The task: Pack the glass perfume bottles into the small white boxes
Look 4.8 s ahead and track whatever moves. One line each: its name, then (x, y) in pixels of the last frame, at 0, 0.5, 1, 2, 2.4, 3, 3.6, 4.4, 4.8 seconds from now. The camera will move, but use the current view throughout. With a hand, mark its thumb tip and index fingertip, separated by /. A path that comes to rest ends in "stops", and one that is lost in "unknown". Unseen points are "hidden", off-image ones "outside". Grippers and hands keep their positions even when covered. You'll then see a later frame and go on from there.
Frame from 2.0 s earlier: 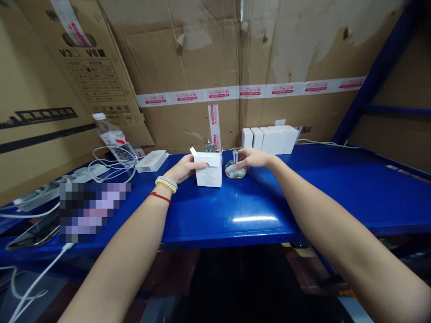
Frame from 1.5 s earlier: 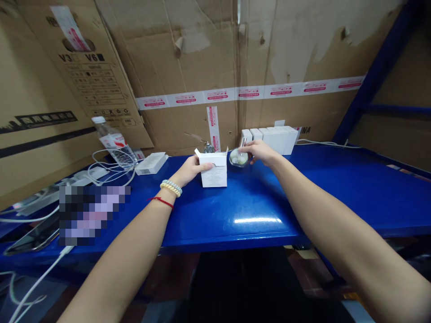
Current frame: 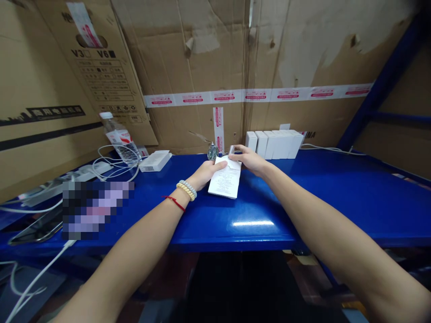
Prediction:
small white perfume box: (226, 179) (225, 179) (225, 167) stops
left hand: (230, 163)/(229, 167) (230, 163)/(228, 166) (227, 165)/(219, 153) (212, 148)/(212, 145) (214, 154)/(209, 143) (216, 155)/(217, 154) (217, 151)/(209, 146) (208, 149)/(216, 150) (217, 153)/(215, 151)
right hand: (227, 156)/(226, 150) (225, 159)/(224, 160) (238, 141)/(236, 143) (232, 149)/(234, 146) (231, 152)/(234, 142) (230, 151)/(230, 149) (231, 141)/(234, 146) (231, 151)/(234, 141) (230, 152)/(230, 146)

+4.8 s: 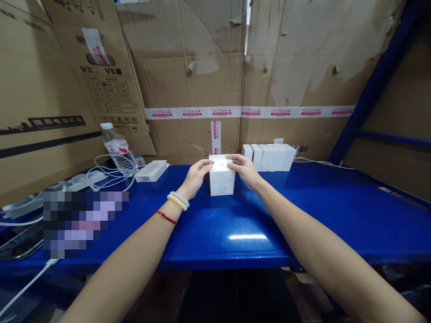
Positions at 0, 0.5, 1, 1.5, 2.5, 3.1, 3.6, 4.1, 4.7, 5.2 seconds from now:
small white perfume box: (222, 179) (222, 179) (222, 180) (222, 180) (214, 182) (240, 167) (239, 161) (239, 159) (243, 159) (243, 159)
round glass perfume bottle: (209, 159) (209, 159) (209, 159) (209, 159) (209, 159) (209, 159) (209, 159) (210, 158) (208, 162) (219, 175)
left hand: (214, 166)/(212, 164) (214, 167)/(213, 162) (215, 169)/(214, 165) (218, 177)/(217, 168) (208, 175)/(209, 161) (203, 176)/(208, 169) (205, 178)/(208, 172) (210, 166)/(209, 152) (208, 165)/(209, 161) (220, 178)/(221, 171)
right hand: (226, 166)/(227, 159) (227, 161)/(237, 164) (226, 167)/(227, 164) (226, 171)/(229, 169) (214, 195)/(206, 168) (235, 173)/(238, 154) (235, 166)/(240, 150) (236, 163)/(240, 146) (214, 172)/(216, 166) (232, 187)/(230, 182)

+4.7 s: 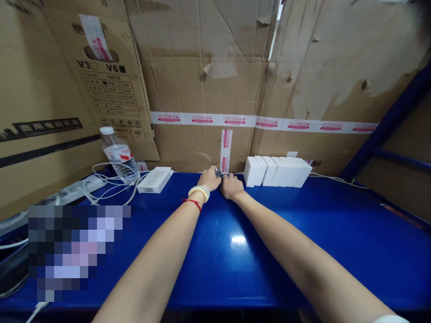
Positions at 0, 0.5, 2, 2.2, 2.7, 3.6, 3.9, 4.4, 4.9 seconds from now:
round glass perfume bottle: (218, 174) (231, 191) stops
silver perfume cap: hidden hidden (256, 208) (256, 208) (262, 204) stops
small white perfume box: (156, 179) (156, 179) (156, 179) (156, 179) (162, 176) (186, 180) (187, 169) (212, 176) (216, 168)
left hand: (218, 177)/(218, 171) (232, 195)/(232, 186) (236, 190)/(220, 170) (207, 175)/(194, 166) (179, 188)/(163, 182) (199, 185)/(169, 175) (196, 186)/(174, 173) (212, 192)/(206, 168) (217, 188)/(202, 164)
right hand: (223, 183)/(225, 176) (245, 205)/(241, 197) (254, 211)/(246, 200) (255, 211)/(246, 201) (259, 207)/(251, 197) (258, 207)/(255, 195) (257, 207)/(255, 195) stops

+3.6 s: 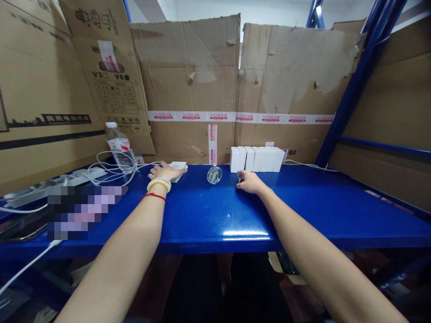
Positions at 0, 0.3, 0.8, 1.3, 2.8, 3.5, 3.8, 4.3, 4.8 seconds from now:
round glass perfume bottle: (214, 175) (214, 175) (214, 175) (214, 175) (216, 173) (217, 175) (228, 182) stops
small spray pump with tube: hidden hidden hidden hidden (239, 182) (242, 179) (232, 171) stops
small white perfume box: (176, 169) (177, 159) (197, 160) (200, 151) (188, 164) stops
left hand: (187, 169)/(161, 163) (185, 171)/(166, 161) (198, 173)/(191, 152) (201, 168)/(187, 147) (218, 177)/(210, 173) (218, 178)/(213, 174) (226, 186)/(227, 176) (230, 187)/(229, 180) (231, 187)/(229, 180)
right hand: (238, 186)/(237, 178) (238, 186)/(237, 178) (236, 187)/(235, 178) (235, 186)/(235, 177) (249, 179)/(247, 174) (239, 180)/(238, 179) (237, 174)/(233, 171) (237, 172)/(231, 168) (233, 170)/(229, 166)

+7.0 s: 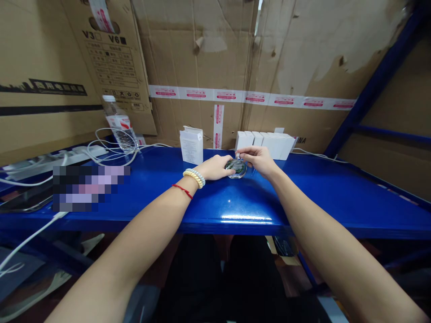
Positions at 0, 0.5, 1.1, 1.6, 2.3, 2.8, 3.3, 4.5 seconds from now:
right hand: (239, 155)/(237, 153) (239, 155)/(239, 153) (243, 157)/(236, 153) (242, 156)/(239, 154) (239, 156)/(238, 155) (236, 160)/(237, 155) (232, 163)/(236, 156) (247, 151)/(250, 146)

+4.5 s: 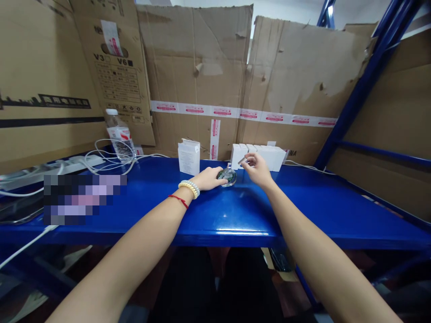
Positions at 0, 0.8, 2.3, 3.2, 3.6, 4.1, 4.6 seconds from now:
round glass perfume bottle: (227, 177) (231, 179) (237, 175) (259, 170) stops
silver perfume cap: (242, 161) (238, 157) (240, 163) (258, 161) stops
small white perfume box: (189, 157) (189, 157) (189, 150) (219, 156) (222, 161) (222, 162) (224, 165)
left hand: (228, 181)/(224, 176) (231, 184)/(227, 179) (202, 152)/(197, 152) (217, 166)/(211, 143) (217, 172)/(220, 150) (225, 174)/(220, 151) (226, 183)/(224, 149)
right hand: (242, 163)/(244, 158) (239, 160)/(240, 152) (242, 176)/(238, 158) (230, 170)/(238, 178) (231, 176)/(226, 167) (228, 169)/(230, 177) (225, 180)/(230, 179)

